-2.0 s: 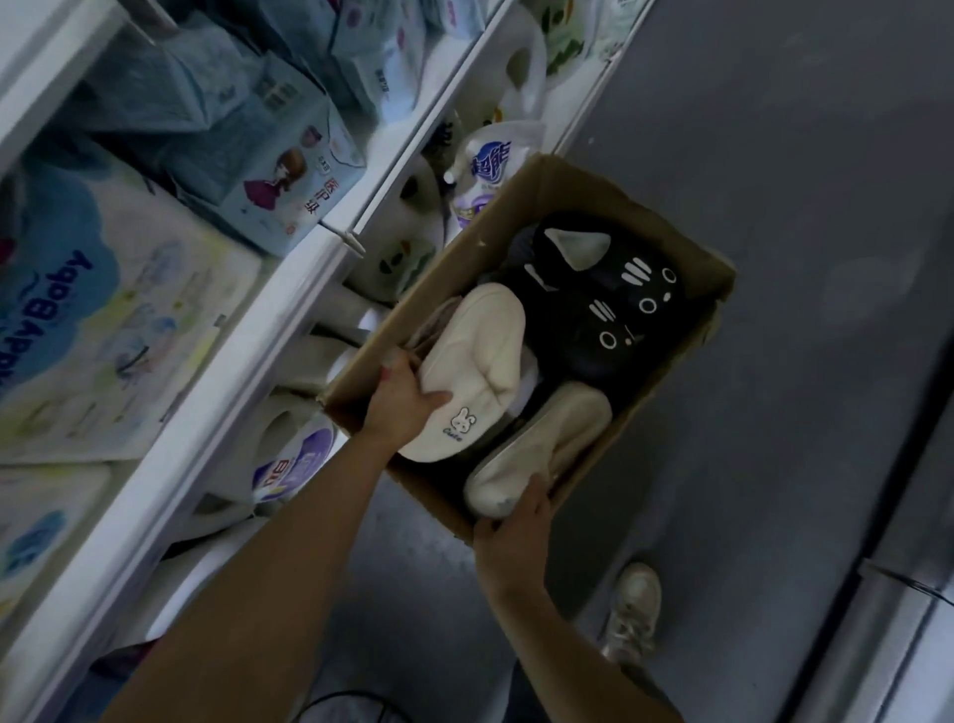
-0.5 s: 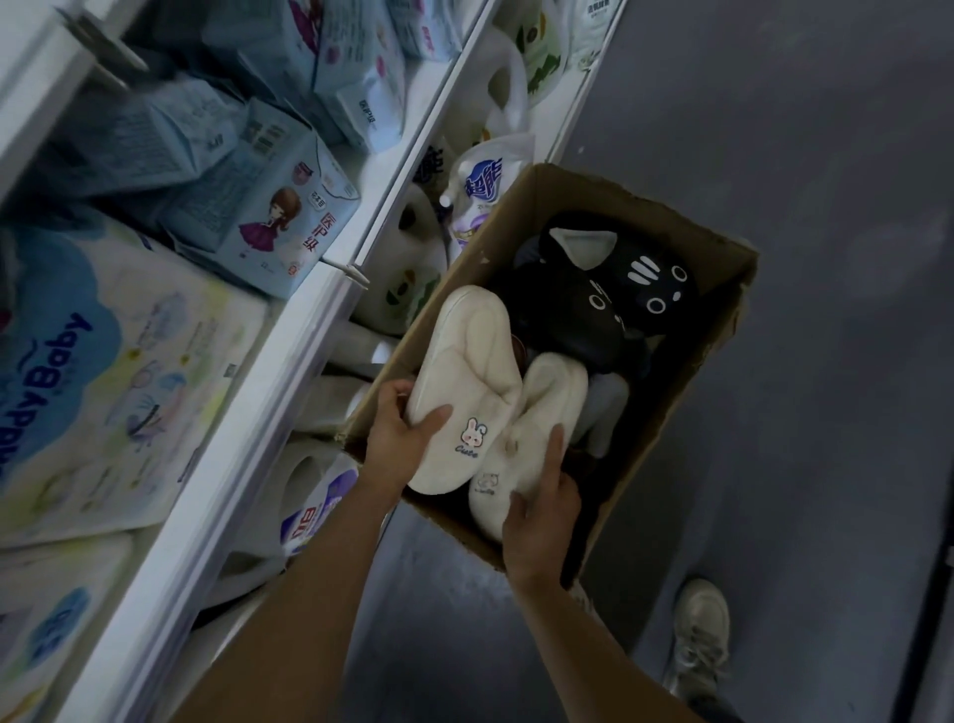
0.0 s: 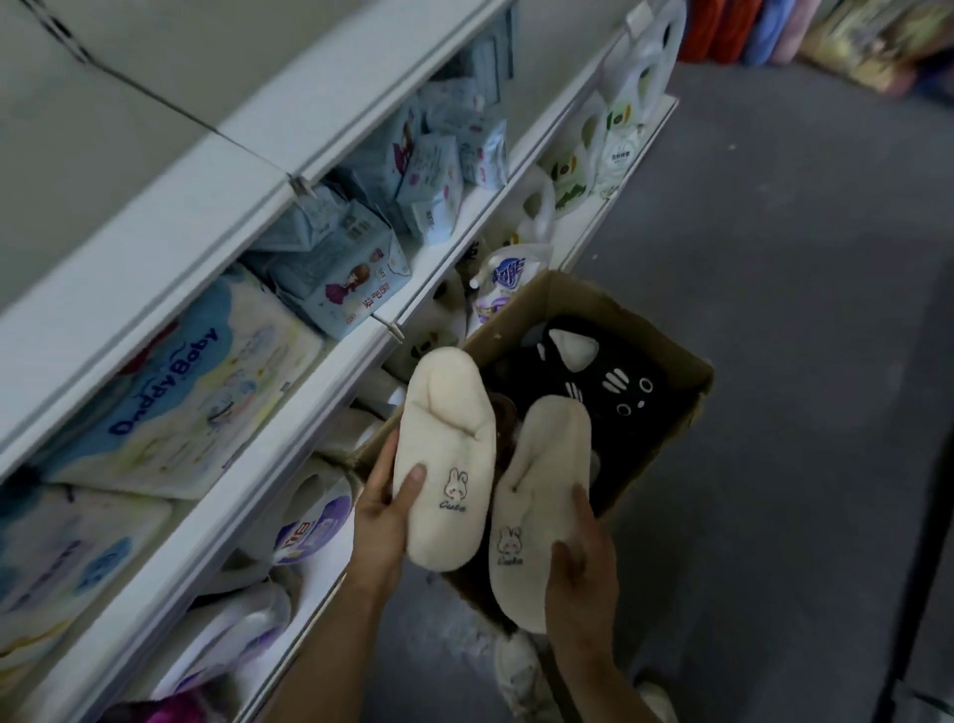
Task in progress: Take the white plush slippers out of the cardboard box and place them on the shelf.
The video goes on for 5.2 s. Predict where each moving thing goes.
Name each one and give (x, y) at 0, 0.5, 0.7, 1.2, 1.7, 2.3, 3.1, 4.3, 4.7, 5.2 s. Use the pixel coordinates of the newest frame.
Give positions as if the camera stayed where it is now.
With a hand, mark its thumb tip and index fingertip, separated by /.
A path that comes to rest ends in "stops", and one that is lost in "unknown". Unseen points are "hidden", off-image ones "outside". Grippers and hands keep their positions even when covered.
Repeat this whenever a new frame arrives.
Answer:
white plush bunny slipper: (447, 459) (411, 411) (263, 403) outside outside outside outside outside outside outside
white plush bunny slipper: (537, 510) (607, 379) (526, 323) hidden outside outside outside outside outside outside
left hand: (424, 464)/(404, 425) (380, 473)/(309, 407) (137, 550)/outside unknown
right hand: (562, 539)/(578, 488) (648, 411)/(658, 329) (596, 357)/(595, 218) unknown

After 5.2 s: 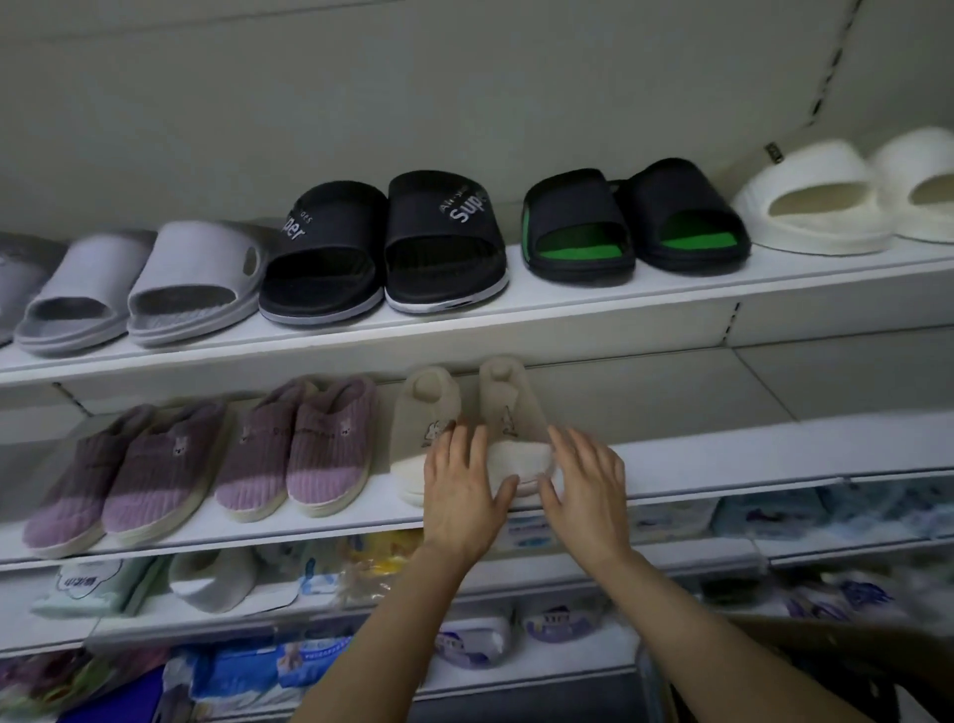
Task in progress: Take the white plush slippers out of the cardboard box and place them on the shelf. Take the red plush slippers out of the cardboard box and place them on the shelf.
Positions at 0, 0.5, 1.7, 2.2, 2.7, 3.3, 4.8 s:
red plush slipper: hidden outside (718, 652) (720, 657) (723, 671) (740, 686) (871, 522)
red plush slipper: hidden hidden (761, 711) outside outside outside outside
left hand: (513, 471)/(478, 427) (707, 593)/(675, 498) (722, 697)/(709, 647) (741, 701)/(735, 695) (729, 682)/(701, 662) (779, 711)/(729, 655) (935, 583)/(777, 479)
right hand: (546, 475)/(558, 433) (876, 604)/(900, 531) outside outside outside outside outside

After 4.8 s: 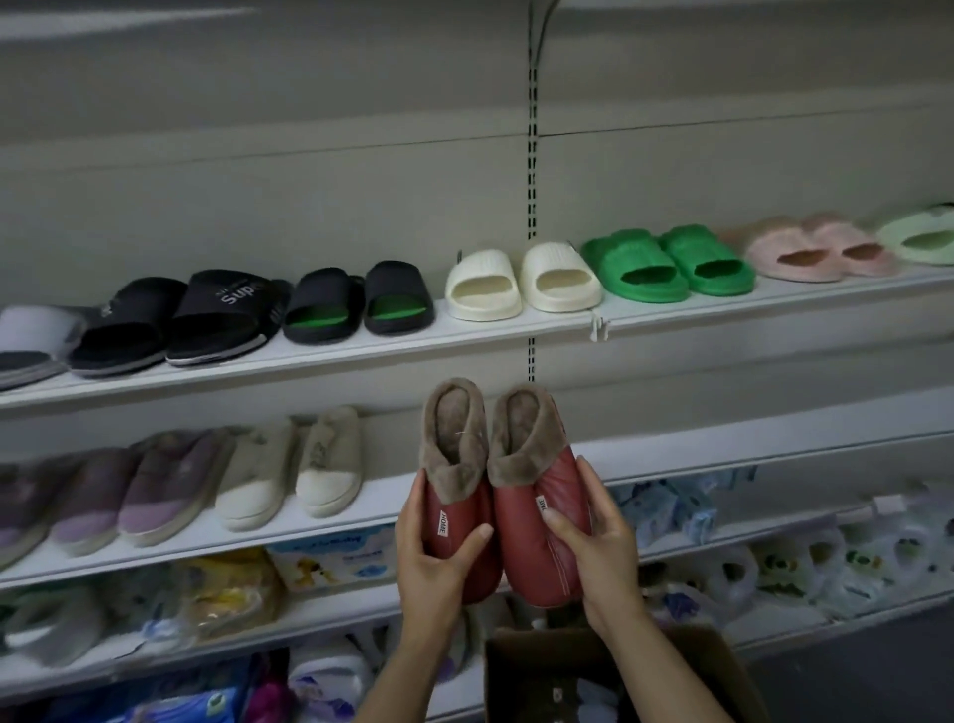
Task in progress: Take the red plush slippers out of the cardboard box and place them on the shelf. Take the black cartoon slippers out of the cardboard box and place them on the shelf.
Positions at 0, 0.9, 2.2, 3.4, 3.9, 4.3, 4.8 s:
red plush slipper: (456, 489) (423, 453) (401, 449) (390, 461) stops
red plush slipper: (535, 492) (474, 442) (450, 440) stops
left hand: (491, 525)/(427, 470) (447, 456)/(404, 437) (418, 461)/(381, 446) (675, 673)/(652, 610) outside/(642, 685) outside/(638, 678) outside/(614, 692)
right hand: (540, 515)/(574, 460) (476, 444)/(495, 417) (432, 470)/(461, 432) (765, 700)/(803, 671) outside outside outside/(729, 711)

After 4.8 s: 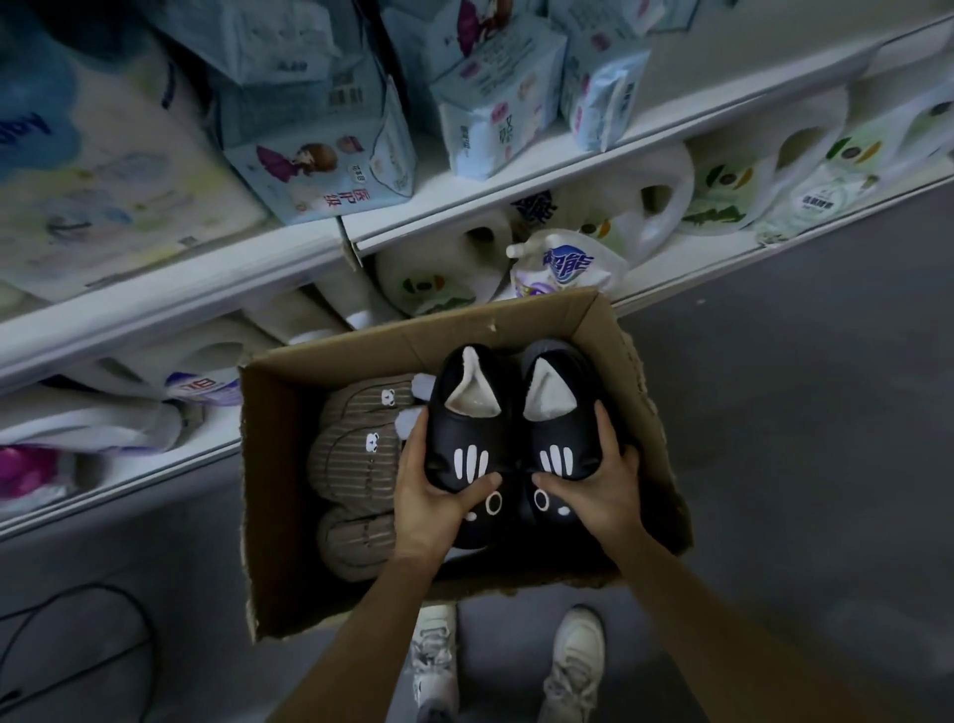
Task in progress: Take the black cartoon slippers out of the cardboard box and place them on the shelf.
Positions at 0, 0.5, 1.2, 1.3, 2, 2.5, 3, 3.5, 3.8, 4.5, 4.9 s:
black cartoon cat slipper: (471, 444) (455, 406) hidden hidden outside outside outside outside outside outside outside
black cartoon cat slipper: (559, 438) (594, 390) hidden hidden outside outside outside outside outside outside outside
left hand: (500, 475)/(431, 407) (501, 472)/(388, 359) unknown
right hand: (531, 476)/(597, 399) (557, 466)/(664, 334) unknown

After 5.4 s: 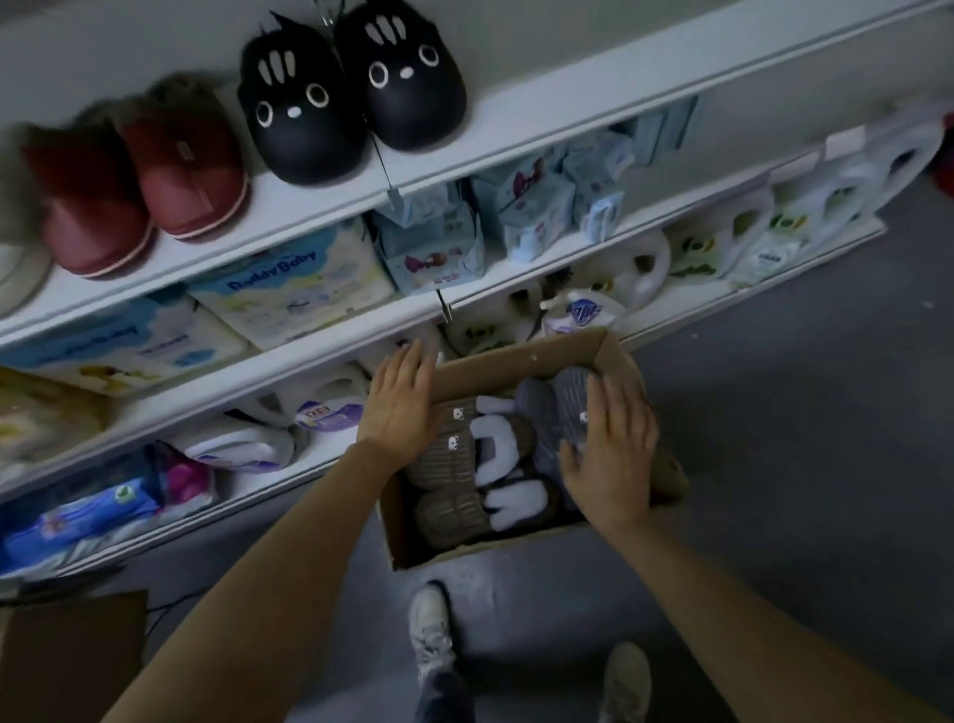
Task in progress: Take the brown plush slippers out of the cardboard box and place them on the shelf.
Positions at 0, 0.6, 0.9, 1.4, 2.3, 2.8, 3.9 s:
brown plush bear slipper: (468, 452) (468, 452) (468, 453) (466, 443) (442, 420) (487, 369) outside
brown plush bear slipper: (481, 511) (481, 511) (481, 511) (500, 505) (485, 480) (592, 424) outside
left hand: (438, 410)/(429, 348) (442, 475)/(458, 422) (453, 471)/(461, 409) (457, 443)/(457, 415) (434, 417)/(440, 379) (460, 362)/(457, 309) outside
right hand: (564, 442)/(595, 381) (437, 514)/(481, 492) (433, 509)/(479, 497) (450, 481)/(484, 527) (453, 494)/(494, 481) (574, 464)/(650, 428) outside

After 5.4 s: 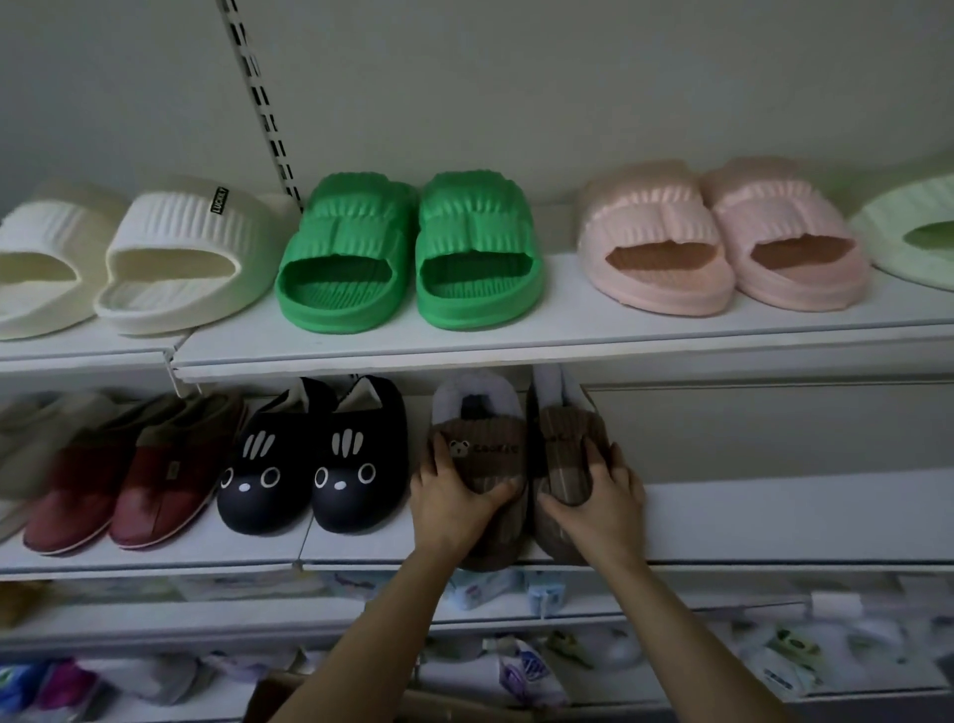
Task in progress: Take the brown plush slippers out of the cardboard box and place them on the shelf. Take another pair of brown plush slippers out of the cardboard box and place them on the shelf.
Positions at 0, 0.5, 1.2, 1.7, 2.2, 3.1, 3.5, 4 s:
brown plush bear slipper: (480, 459) (483, 451) (476, 440) (485, 433) (485, 433) (485, 433) hidden hidden
left hand: (514, 480)/(436, 432) (522, 477)/(444, 421) (515, 464)/(440, 414) (504, 478)/(453, 401) (472, 578)/(450, 456) outside/(430, 719) outside outside/(440, 720)
right hand: (540, 491)/(587, 439) (554, 484)/(591, 437) (539, 476)/(578, 432) (562, 477)/(623, 436) (594, 626)/(697, 568) outside outside outside

